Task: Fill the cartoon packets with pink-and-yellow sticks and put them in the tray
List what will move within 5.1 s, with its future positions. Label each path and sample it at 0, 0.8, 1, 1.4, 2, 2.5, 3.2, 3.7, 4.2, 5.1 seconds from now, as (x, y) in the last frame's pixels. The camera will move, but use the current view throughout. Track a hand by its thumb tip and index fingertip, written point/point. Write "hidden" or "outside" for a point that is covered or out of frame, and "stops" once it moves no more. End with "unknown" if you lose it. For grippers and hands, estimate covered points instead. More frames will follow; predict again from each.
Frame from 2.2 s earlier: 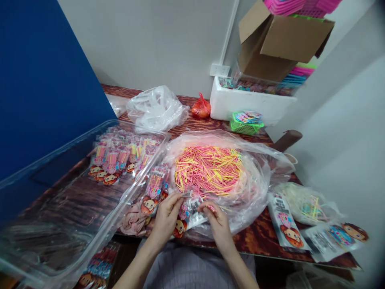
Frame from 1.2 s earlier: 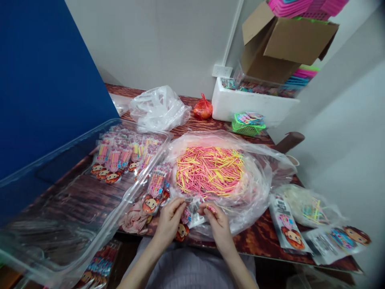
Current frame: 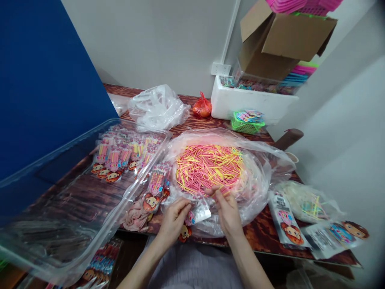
cartoon packet: (186, 222) (184, 216) (177, 222) (165, 217) (159, 185) hidden hidden hidden hidden hidden
stack of filled cartoon packets: (155, 189) (155, 189) (155, 189) (155, 189) (155, 189) (156, 182) (157, 177) (160, 177) (166, 182) (162, 186)
small bunch of pink and yellow sticks: (222, 190) (195, 194) (182, 195) (169, 205) hidden hidden hidden hidden hidden hidden
left hand: (191, 204)/(192, 212) (186, 203)/(190, 201) (180, 204)/(183, 199) (168, 201)/(172, 197) (155, 181)/(157, 179) (160, 181)/(153, 172) (160, 181)/(154, 169) (171, 187)/(160, 166) (170, 187)/(167, 175) (171, 187)/(170, 178)
right hand: (215, 190)/(211, 190) (197, 194)/(194, 193) (187, 198)/(184, 197) (172, 196)/(167, 201) (170, 175)/(171, 172) (171, 166)/(169, 169) (164, 172)/(166, 159) (164, 176)/(167, 160) (166, 186)/(167, 174) (168, 187)/(167, 177)

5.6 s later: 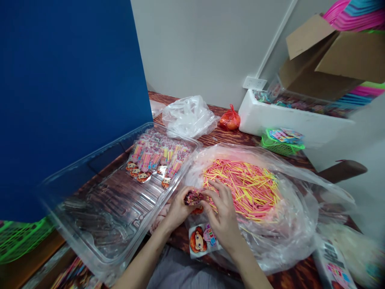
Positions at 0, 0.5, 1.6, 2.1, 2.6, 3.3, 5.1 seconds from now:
stack of filled cartoon packets: (195, 200) (194, 201) (193, 200) (142, 162) (163, 167) (159, 173) (159, 173)
stack of empty cartoon packets: (209, 238) (209, 238) (209, 238) (217, 242) (215, 239) (211, 236) (208, 237)
left hand: (201, 201)/(199, 192) (201, 201)/(200, 193) (202, 202)/(201, 192) (152, 164)/(152, 153) (168, 164)/(164, 157) (161, 159)/(160, 149) unknown
right hand: (204, 201)/(200, 193) (203, 200)/(200, 192) (216, 206)/(212, 190) (241, 230)/(233, 224) unknown

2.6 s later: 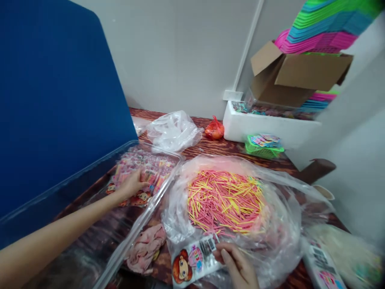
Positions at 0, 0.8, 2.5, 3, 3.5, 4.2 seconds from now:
stack of filled cartoon packets: (145, 186) (141, 194) stops
left hand: (151, 182)/(148, 175) (140, 179)/(141, 168) unknown

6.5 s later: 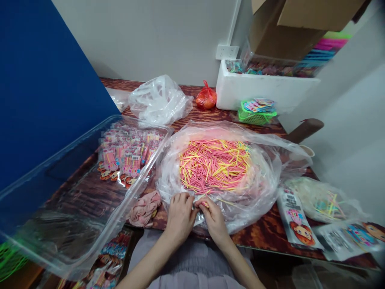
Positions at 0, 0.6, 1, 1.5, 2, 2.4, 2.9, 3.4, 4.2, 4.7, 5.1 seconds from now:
cartoon packet: (196, 214) (197, 206) (197, 203) (187, 204) (183, 203) (184, 202) (184, 203) (179, 203) (182, 203) (175, 198) (168, 182)
small bunch of pink and yellow sticks: (204, 205) (225, 196) (221, 193) (214, 196) (211, 196) (214, 196) hidden hidden (206, 173) (193, 185) hidden
left hand: (196, 207)/(195, 201) (192, 196)/(193, 199) (188, 193)/(195, 190) (185, 191)/(186, 192) (183, 190)/(187, 193) (185, 188)/(188, 190) (186, 190)/(188, 192) (185, 189)/(188, 192) (193, 193)/(195, 197) (187, 187)/(189, 186) (172, 169)/(171, 169)
right hand: (201, 204)/(197, 208) (222, 196)/(217, 196) (217, 194)/(211, 194) (209, 196)/(203, 195) (206, 197)/(200, 195) (211, 195)/(206, 195) (225, 173)/(219, 175) (222, 169)/(218, 172) (202, 169)/(201, 170) (197, 175)/(195, 167) (200, 182)/(195, 179)

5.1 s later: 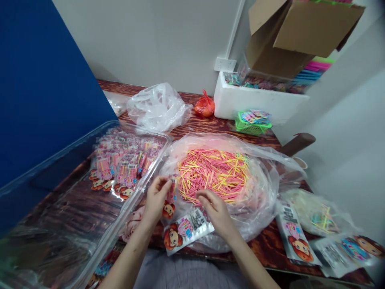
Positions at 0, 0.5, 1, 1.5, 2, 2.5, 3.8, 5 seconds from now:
cartoon packet: (169, 198) (167, 191) (167, 191) (167, 187) stops
cartoon packet: hidden hidden hidden hidden hidden hidden (193, 225) (182, 219)
small bunch of pink and yellow sticks: hidden hidden hidden hidden hidden hidden (201, 214) (216, 210)
left hand: (171, 181)/(170, 181) (169, 180)/(163, 172) (167, 183)/(166, 177) (182, 188)/(184, 183) (198, 182)/(196, 170) (197, 194)/(199, 188) (192, 215)/(196, 205) (184, 204)/(189, 202)
right hand: (200, 196)/(195, 193) (208, 179)/(213, 179) (215, 180)/(212, 180) (223, 170)/(223, 176) (209, 190)/(205, 194) (217, 186)/(214, 191) (199, 212)/(193, 212) (211, 209)/(203, 207)

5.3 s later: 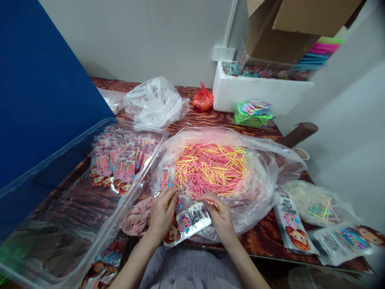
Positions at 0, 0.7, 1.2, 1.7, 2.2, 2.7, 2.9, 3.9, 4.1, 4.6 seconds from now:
cartoon packet: (176, 214) (175, 215) (174, 215) (176, 216) (174, 218) (165, 201) (163, 198) (165, 186) stops
small bunch of pink and yellow sticks: (211, 203) (222, 182) (215, 180) (206, 177) (189, 189) hidden hidden hidden hidden hidden
left hand: (177, 193)/(182, 193) (176, 196)/(179, 195) (175, 198)/(179, 197) (181, 198)/(185, 198) (179, 197)/(182, 201) (166, 188)/(169, 186) (162, 184)/(164, 181) (163, 179)/(159, 172) stops
right hand: (206, 202)/(198, 200) (219, 182)/(218, 186) (210, 174)/(209, 176) (204, 172)/(204, 170) (189, 180)/(185, 183) (189, 171)/(184, 169) (209, 158)/(205, 160) (213, 148)/(213, 148) stops

